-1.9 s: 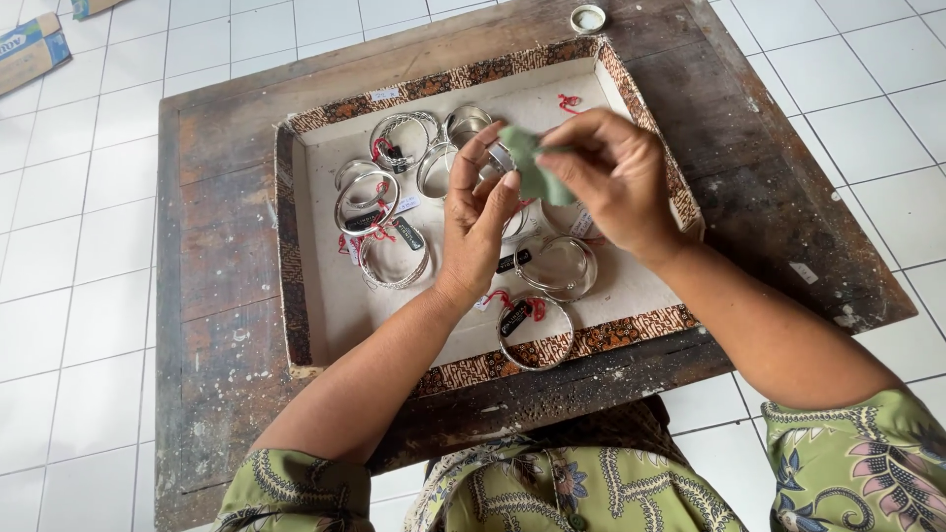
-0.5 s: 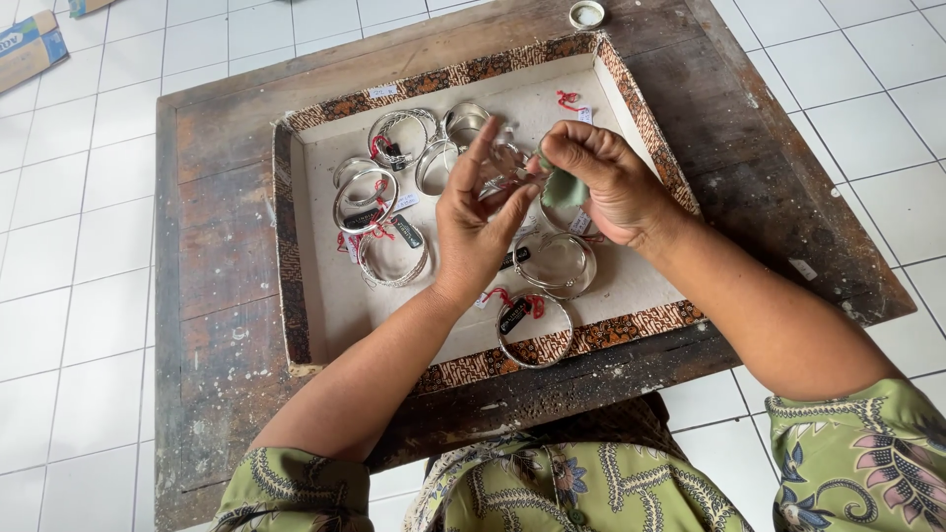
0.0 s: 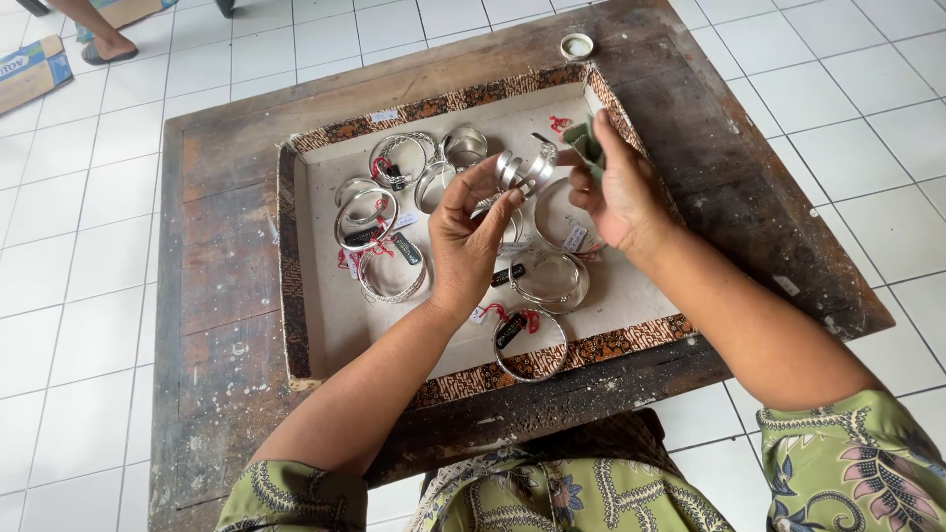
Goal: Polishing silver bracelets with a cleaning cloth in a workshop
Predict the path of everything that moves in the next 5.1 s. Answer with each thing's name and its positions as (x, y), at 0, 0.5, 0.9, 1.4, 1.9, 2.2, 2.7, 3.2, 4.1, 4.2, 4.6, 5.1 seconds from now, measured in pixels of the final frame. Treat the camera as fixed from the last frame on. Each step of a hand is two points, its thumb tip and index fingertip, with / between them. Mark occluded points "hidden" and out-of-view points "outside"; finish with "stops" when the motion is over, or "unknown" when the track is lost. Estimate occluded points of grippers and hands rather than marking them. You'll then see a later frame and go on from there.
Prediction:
wide silver cuff bracelet: (526, 167) (515, 163) (533, 199) (523, 189) (527, 178) (532, 194) (531, 200) (493, 182) (533, 203) (533, 205) (526, 201) (538, 214)
green polishing cloth: (585, 145) (545, 177) (542, 164) (540, 163) (558, 151) (549, 160) (548, 166) (544, 159) (513, 201) (513, 201) (510, 201) (507, 212)
left hand: (516, 194)/(494, 160) (519, 191)/(496, 159) (544, 214)/(534, 184) (540, 207)/(515, 176) (530, 202)/(511, 170) (539, 211)/(520, 193) (544, 218)/(523, 190) (469, 172)/(468, 139) (546, 225)/(512, 157) (542, 222)/(514, 163) (535, 218)/(515, 171) (553, 232)/(518, 164)
right hand: (598, 112)/(576, 143) (531, 165)/(541, 152) (525, 174)/(542, 160) (537, 166)/(543, 170) (549, 145)/(563, 128) (528, 159)/(542, 154) (527, 168)/(529, 151) (550, 149)/(547, 136) (531, 185)/(529, 153) (532, 186)/(523, 159) (542, 186)/(538, 167) (527, 201)/(532, 192)

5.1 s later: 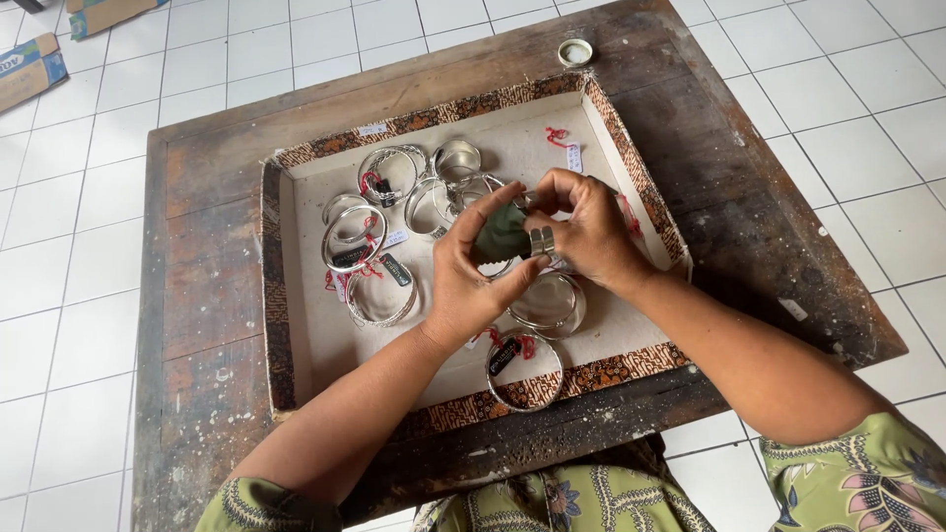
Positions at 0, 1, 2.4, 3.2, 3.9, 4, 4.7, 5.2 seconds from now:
wide silver cuff bracelet: (535, 236) (499, 211) (515, 228) (510, 202) (516, 212) (521, 219) (535, 228) (516, 203)
green polishing cloth: (503, 232) (552, 166) (524, 195) (550, 178) (534, 186) (530, 196) (539, 185) (556, 165)
left hand: (550, 258)/(512, 186) (486, 216)/(496, 180) (496, 224)/(506, 191) (529, 242)/(496, 168) (531, 247)/(500, 175) (540, 254)/(513, 178) (533, 239)/(520, 197) (505, 220)/(502, 177)
right hand: (523, 220)/(529, 211) (577, 147)/(577, 128) (527, 196)/(535, 215) (539, 187)/(542, 177) (555, 169)/(541, 184) (527, 204)/(528, 197) (542, 199)/(548, 194) (551, 162)/(551, 170)

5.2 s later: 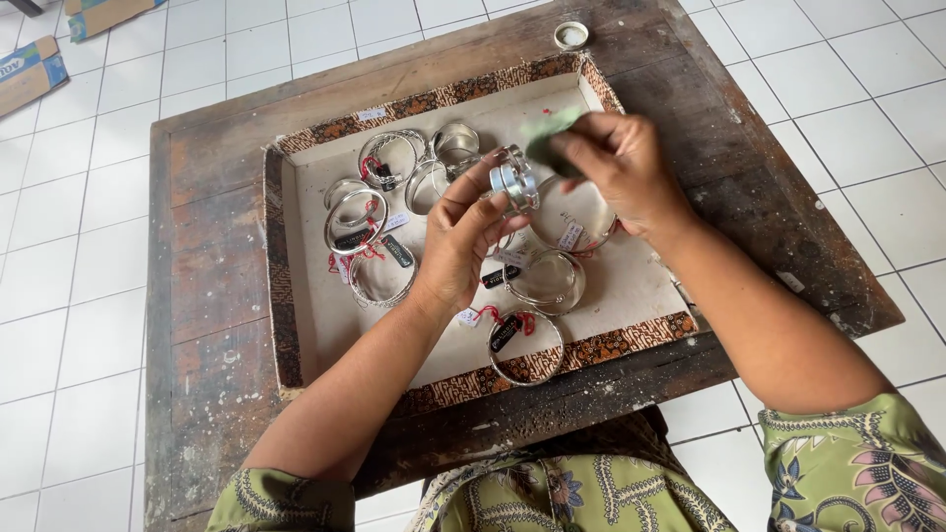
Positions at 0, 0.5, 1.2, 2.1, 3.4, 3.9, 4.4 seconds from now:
wide silver cuff bracelet: (514, 180) (533, 210) (523, 204) (504, 175) (530, 204) (543, 180) (546, 196)
green polishing cloth: (553, 140) (523, 177) (518, 178) (566, 123) (527, 169) (516, 185) (524, 215)
left hand: (504, 197)/(500, 157) (546, 230)/(513, 156) (514, 214)/(505, 171) (495, 197)/(490, 143) (527, 203)/(526, 169) (545, 226)/(512, 134) (536, 226)/(551, 166)
right hand: (548, 138)/(549, 146) (526, 170)/(524, 163) (523, 172)/(540, 183) (562, 108)/(566, 150) (548, 155)/(541, 146) (503, 176)/(522, 168) (504, 207)/(520, 205)

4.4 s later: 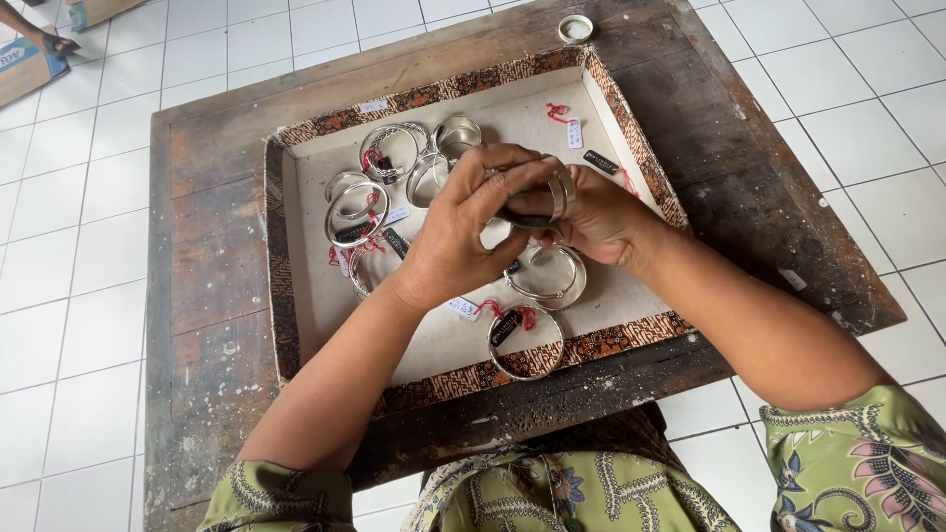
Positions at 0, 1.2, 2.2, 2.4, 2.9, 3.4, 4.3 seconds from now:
wide silver cuff bracelet: (547, 192) (529, 192) (521, 181) (534, 185) (518, 185) (527, 189) (528, 214)
green polishing cloth: (525, 211) (520, 202) (549, 149) (552, 140) (545, 167) (545, 159) (529, 168)
left hand: (537, 222)/(553, 161) (538, 217)/(518, 145) (498, 183)/(494, 152) (512, 193)/(510, 164) (514, 196)/(507, 166) (513, 204)/(506, 192) (538, 216)/(524, 211)
right hand: (505, 203)/(521, 201) (524, 189)/(513, 197) (547, 141)/(545, 166) (548, 138)/(557, 175) (536, 167)/(521, 162) (546, 163)/(527, 154) (537, 146)/(513, 156)

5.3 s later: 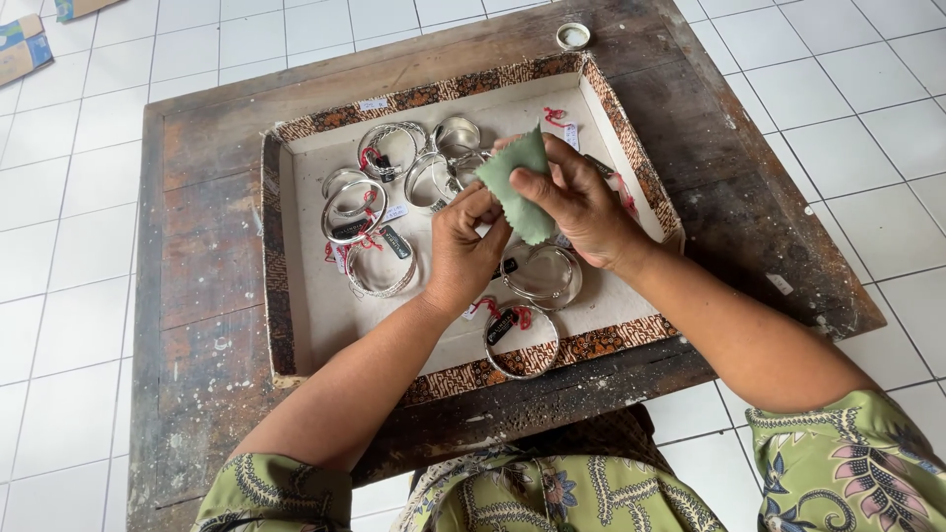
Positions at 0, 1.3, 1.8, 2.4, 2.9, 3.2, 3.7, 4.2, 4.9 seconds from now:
green polishing cloth: (519, 183) (530, 171) (525, 172) (516, 198) (529, 162) (588, 132) (529, 187) stops
left hand: (507, 209)/(503, 220) (529, 208)/(530, 204) (526, 213)/(520, 219) (520, 202)/(523, 177) (526, 205)/(528, 194) (515, 196)/(515, 191) (511, 197)/(515, 188) (507, 204)/(510, 205) (507, 219)/(509, 220)
right hand: (510, 172)/(504, 159) (525, 161)/(512, 140) (532, 153)/(522, 147) (505, 184)/(503, 134) (535, 142)/(509, 141) (588, 110)/(593, 99) (507, 170)/(521, 175) (522, 191)/(521, 184) (511, 166)/(529, 183)

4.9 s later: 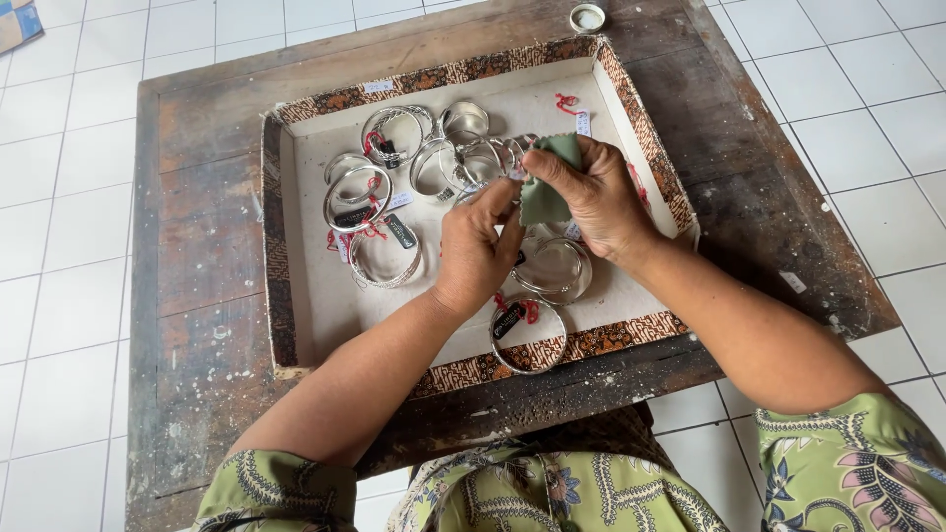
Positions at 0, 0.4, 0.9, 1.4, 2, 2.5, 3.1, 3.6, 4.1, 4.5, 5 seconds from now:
wide silver cuff bracelet: (517, 157) (500, 138) hidden hidden (491, 149) (492, 150) (521, 139) (491, 175) (503, 178) (530, 180) (523, 181)
green polishing cloth: (548, 179) (526, 174) (511, 175) (517, 154) (532, 150) (511, 148) (533, 157) (489, 187) (510, 199) (549, 157) (512, 148)
left hand: (517, 210)/(520, 211) (505, 178)/(511, 178) (516, 193)/(511, 198) (507, 199)/(501, 211) (513, 179)/(513, 186) (520, 181)/(518, 190) (522, 187)/(503, 173) (468, 155)/(502, 134) (481, 169)/(510, 166) (521, 179)/(521, 203) (532, 191)/(538, 188)
right hand: (523, 155)/(541, 173) (537, 165)/(540, 158) (514, 170)/(521, 161) (529, 159)/(543, 184) (532, 157)/(528, 167) (522, 169)/(525, 177) (525, 158)/(532, 177) (486, 208)/(486, 208) (494, 208)/(530, 223) (539, 139)/(547, 161) (522, 153)/(508, 161)

